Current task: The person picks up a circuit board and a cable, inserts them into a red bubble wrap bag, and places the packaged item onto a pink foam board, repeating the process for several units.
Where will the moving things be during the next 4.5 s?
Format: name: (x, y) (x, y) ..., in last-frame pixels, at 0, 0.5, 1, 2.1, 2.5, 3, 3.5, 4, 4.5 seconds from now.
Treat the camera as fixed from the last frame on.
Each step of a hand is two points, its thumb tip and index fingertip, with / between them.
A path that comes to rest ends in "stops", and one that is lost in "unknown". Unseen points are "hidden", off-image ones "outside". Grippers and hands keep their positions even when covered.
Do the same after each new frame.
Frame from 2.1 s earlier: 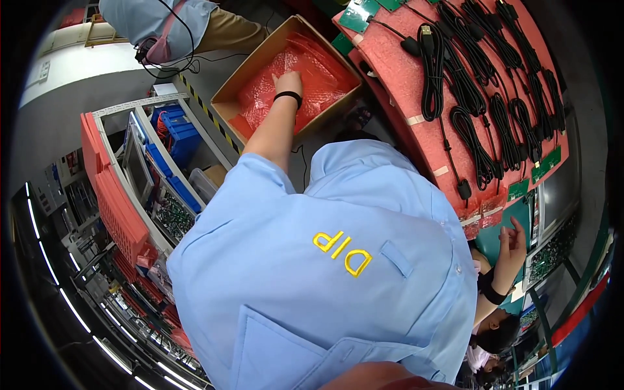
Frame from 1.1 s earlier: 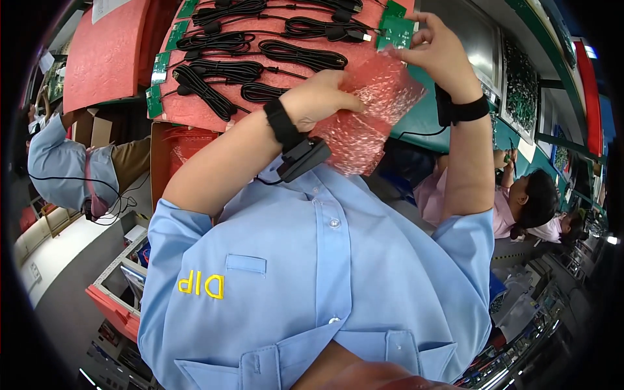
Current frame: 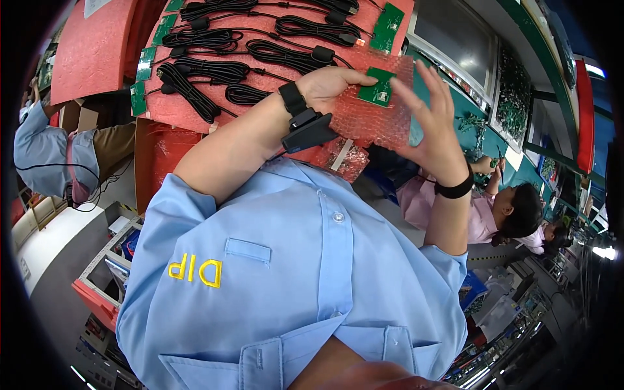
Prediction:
red bubble wrap bag: (372, 109) (379, 72) (373, 86) (380, 78) (380, 74) (377, 82) (403, 104) (372, 98) (372, 98)
green circuit board with cable: (376, 87) (381, 60) hidden hidden hidden hidden hidden hidden hidden
strip of white tape: hidden hidden hidden hidden (398, 92) (380, 84) (405, 107) (373, 98) (373, 98)
red bubble wrap bag: hidden hidden hidden hidden hidden hidden hidden (165, 164) (140, 154)
green circuit board with cable: (382, 38) (382, 38) (382, 38) (382, 38) (382, 38) (382, 38) (382, 38) (382, 38) (370, 45)
left hand: (373, 79)/(388, 83) (373, 69)/(390, 75) (356, 54)/(385, 67) (378, 66)/(385, 74) (380, 73)/(387, 73) (369, 79)/(379, 79) (395, 130)/(384, 127) (166, 158)/(166, 155) (151, 166)/(148, 163)
right hand: (395, 120)/(401, 85) (394, 83)/(404, 69) (402, 96)/(388, 85) (383, 95)/(385, 92) (409, 84)/(417, 73) (384, 98)/(407, 58) (393, 124)/(399, 85) (405, 105)/(412, 83) (379, 50)/(392, 38)

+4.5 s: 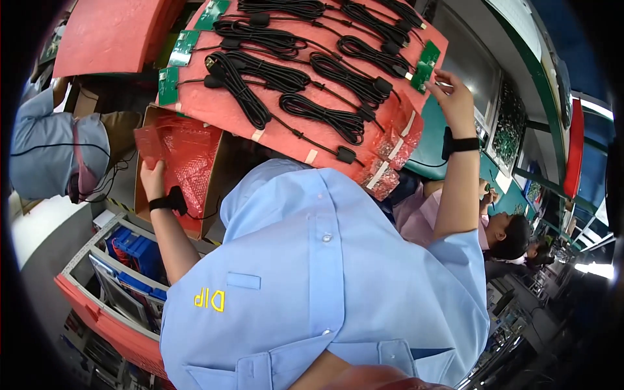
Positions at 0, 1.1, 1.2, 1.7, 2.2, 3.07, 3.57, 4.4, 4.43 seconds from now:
red bubble wrap bag: (149, 144) (429, 117) (431, 113) (433, 106) (440, 77) (441, 82) (441, 80) (434, 84) (435, 85)
green circuit board with cable: (421, 78) (447, 89) (445, 92) (440, 92) (448, 67) hidden hidden hidden hidden
strip of white tape: hidden hidden hidden hidden hidden hidden (412, 106) (439, 87) (442, 88)
left hand: (162, 160)/(157, 156) (436, 90)/(446, 87) (438, 88)/(448, 87) (436, 85)/(442, 91) (438, 79)/(445, 88) (442, 74)/(448, 81) (443, 77)/(447, 83) (432, 82)/(440, 82) (432, 82)/(440, 82)
right hand: (428, 84)/(437, 74) (455, 84)/(451, 72) (452, 86)/(448, 74) (450, 120)/(456, 102) (443, 84)/(442, 75) (424, 106)/(423, 109) (407, 118)/(405, 117) (443, 100)/(462, 78) (447, 99)/(467, 77)

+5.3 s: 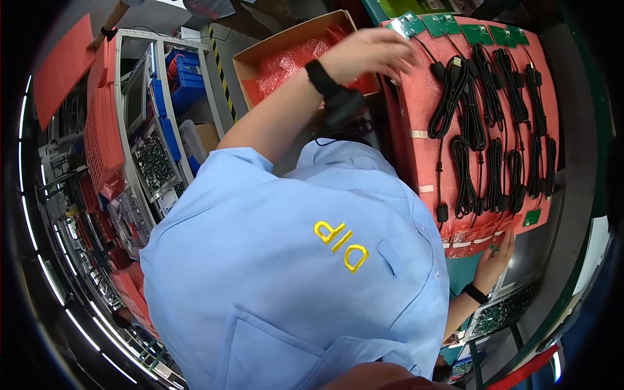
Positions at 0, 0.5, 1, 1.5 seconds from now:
red bubble wrap bag: hidden (291, 57) (308, 48) outside
green circuit board with cable: (532, 217) (532, 217) (528, 195) (543, 206)
left hand: (403, 56)/(411, 61) (306, 57)/(307, 56) (306, 55)/(309, 50) (352, 3)/outside
right hand: (497, 243)/(508, 228) (523, 230)/(528, 220) (528, 194)/(540, 194) (550, 208)/(553, 205)

